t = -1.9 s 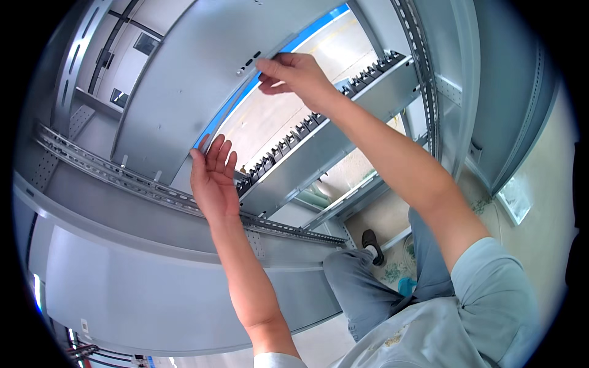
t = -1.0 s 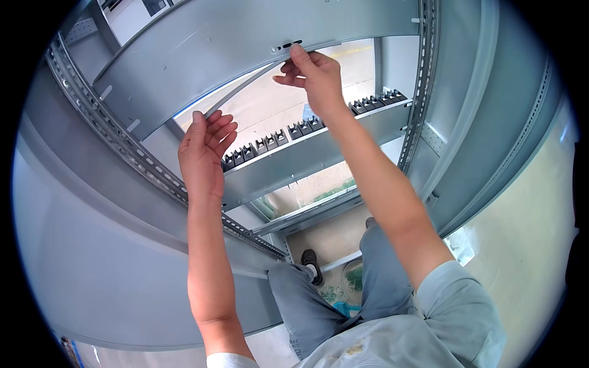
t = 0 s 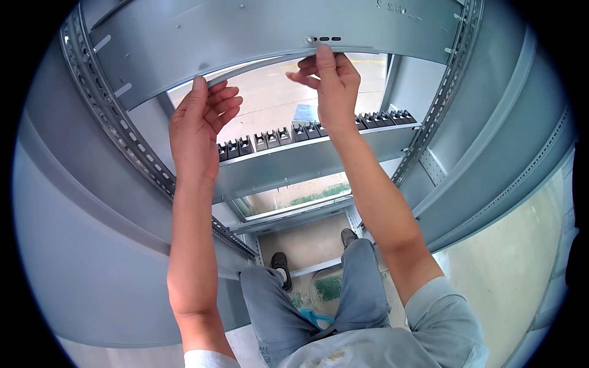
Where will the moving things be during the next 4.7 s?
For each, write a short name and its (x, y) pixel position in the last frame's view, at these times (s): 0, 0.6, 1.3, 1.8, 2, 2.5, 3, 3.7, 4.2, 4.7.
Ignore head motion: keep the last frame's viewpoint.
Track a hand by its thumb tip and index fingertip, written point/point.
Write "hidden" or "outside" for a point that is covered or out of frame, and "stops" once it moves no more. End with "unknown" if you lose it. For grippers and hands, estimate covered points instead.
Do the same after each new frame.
grey plastic edge trim strip: (287, 57) (285, 57) (278, 55) (274, 55) (272, 52) (271, 52) (281, 56) (284, 58) stops
left hand: (200, 79)/(226, 87) (201, 70)/(226, 79) (199, 68)/(223, 79) (199, 68)/(224, 74) (200, 57)/(230, 68) (197, 57)/(226, 70) (218, 81)/(234, 68) (216, 74)/(224, 72) (217, 80)/(222, 73) (218, 81)/(224, 72)
right hand: (326, 45)/(309, 63) (323, 46)/(307, 58) (313, 47)/(301, 60) (312, 46)/(303, 56) (320, 40)/(308, 52) (320, 36)/(308, 51) (308, 47)/(304, 54) (301, 48)/(297, 61) (281, 53)/(273, 65) (281, 53)/(273, 66)

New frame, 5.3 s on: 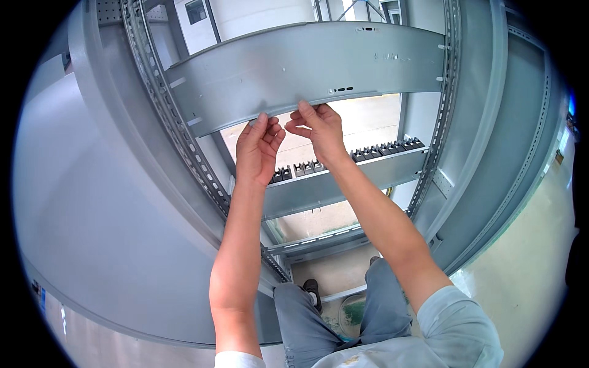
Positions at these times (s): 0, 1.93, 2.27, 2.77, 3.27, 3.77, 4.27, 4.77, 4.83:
left hand: (260, 116)/(265, 117) (264, 112)/(270, 118) (264, 116)/(269, 120) (254, 115)/(265, 118) (264, 118)/(268, 118) (255, 117)/(264, 117) (262, 122)/(267, 118) (276, 111)/(273, 114) (276, 109)/(273, 112)
right hand: (303, 101)/(300, 108) (295, 101)/(285, 111) (293, 102)/(285, 110) (289, 103)/(280, 109) (285, 106)/(280, 112) (277, 108)/(272, 115) (275, 108)/(273, 117) (318, 155)/(313, 154) (337, 182)/(334, 181)

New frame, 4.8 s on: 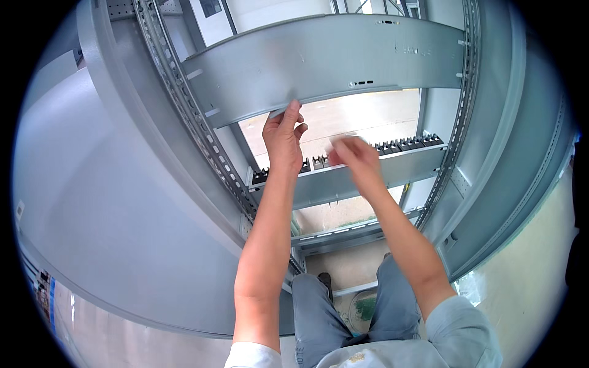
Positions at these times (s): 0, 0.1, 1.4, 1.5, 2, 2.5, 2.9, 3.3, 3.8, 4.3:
left hand: (299, 102)/(296, 105) (298, 101)/(295, 103) (285, 103)/(288, 100) (287, 102)/(289, 99) (284, 104)/(288, 100) (277, 103)/(284, 103) (278, 103)/(286, 104) (275, 106)/(283, 106) (276, 105)/(286, 102) (276, 103)/(287, 103)
right hand: (341, 148)/(336, 147) (359, 176)/(355, 175) (422, 257)/(424, 260) stops

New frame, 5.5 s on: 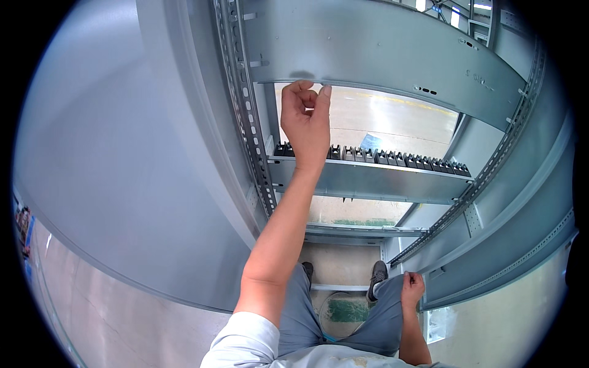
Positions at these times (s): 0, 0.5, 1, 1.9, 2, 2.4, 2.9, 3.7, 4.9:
left hand: (328, 89)/(316, 87) (322, 87)/(315, 85) (318, 90)/(311, 83) (312, 80)/(313, 79) (311, 80)/(313, 79) (308, 84)/(310, 79) (318, 90)/(312, 87) (332, 94)/(322, 92) (317, 86)/(311, 86)

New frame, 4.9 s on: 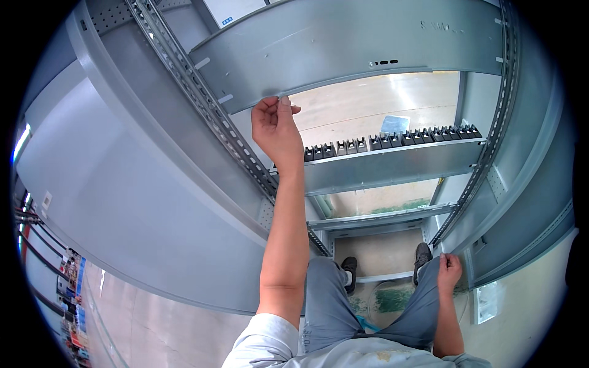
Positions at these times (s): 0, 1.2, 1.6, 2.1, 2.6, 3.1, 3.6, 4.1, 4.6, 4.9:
left hand: (283, 98)/(279, 100) (285, 100)/(281, 102) (287, 106)/(292, 111) (274, 101)/(285, 101) (279, 102)/(286, 102) (277, 104)/(283, 107) (287, 100)/(296, 103) (277, 94)/(288, 95) (283, 91)/(293, 94) (287, 88)/(294, 90)

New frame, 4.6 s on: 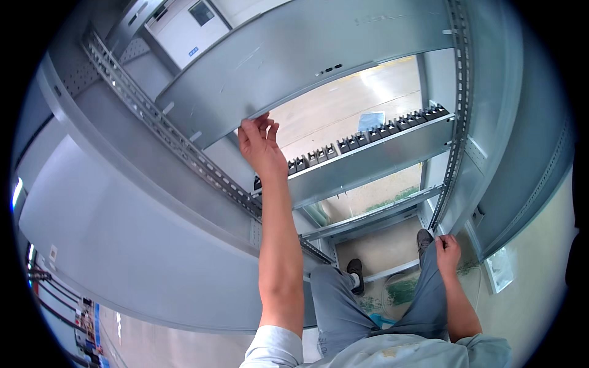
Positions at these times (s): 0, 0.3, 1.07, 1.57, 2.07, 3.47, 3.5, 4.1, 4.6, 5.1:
left hand: (245, 119)/(255, 120) (247, 115)/(255, 115) (331, 78)/(340, 83) (350, 66)/(354, 71) (356, 66)/(354, 72) (361, 211)/(365, 208) (370, 222)/(373, 221) (373, 262)/(373, 258) (378, 276)/(378, 270) (380, 273)/(379, 268)
right hand: (438, 237)/(440, 240) (439, 237)/(441, 240) (440, 238)/(442, 241) (442, 239)/(444, 241) (446, 239)/(447, 241) (465, 250)/(468, 252) (465, 251)/(468, 253) (392, 297)/(395, 297) (397, 287)/(398, 285) (393, 289)/(394, 289)

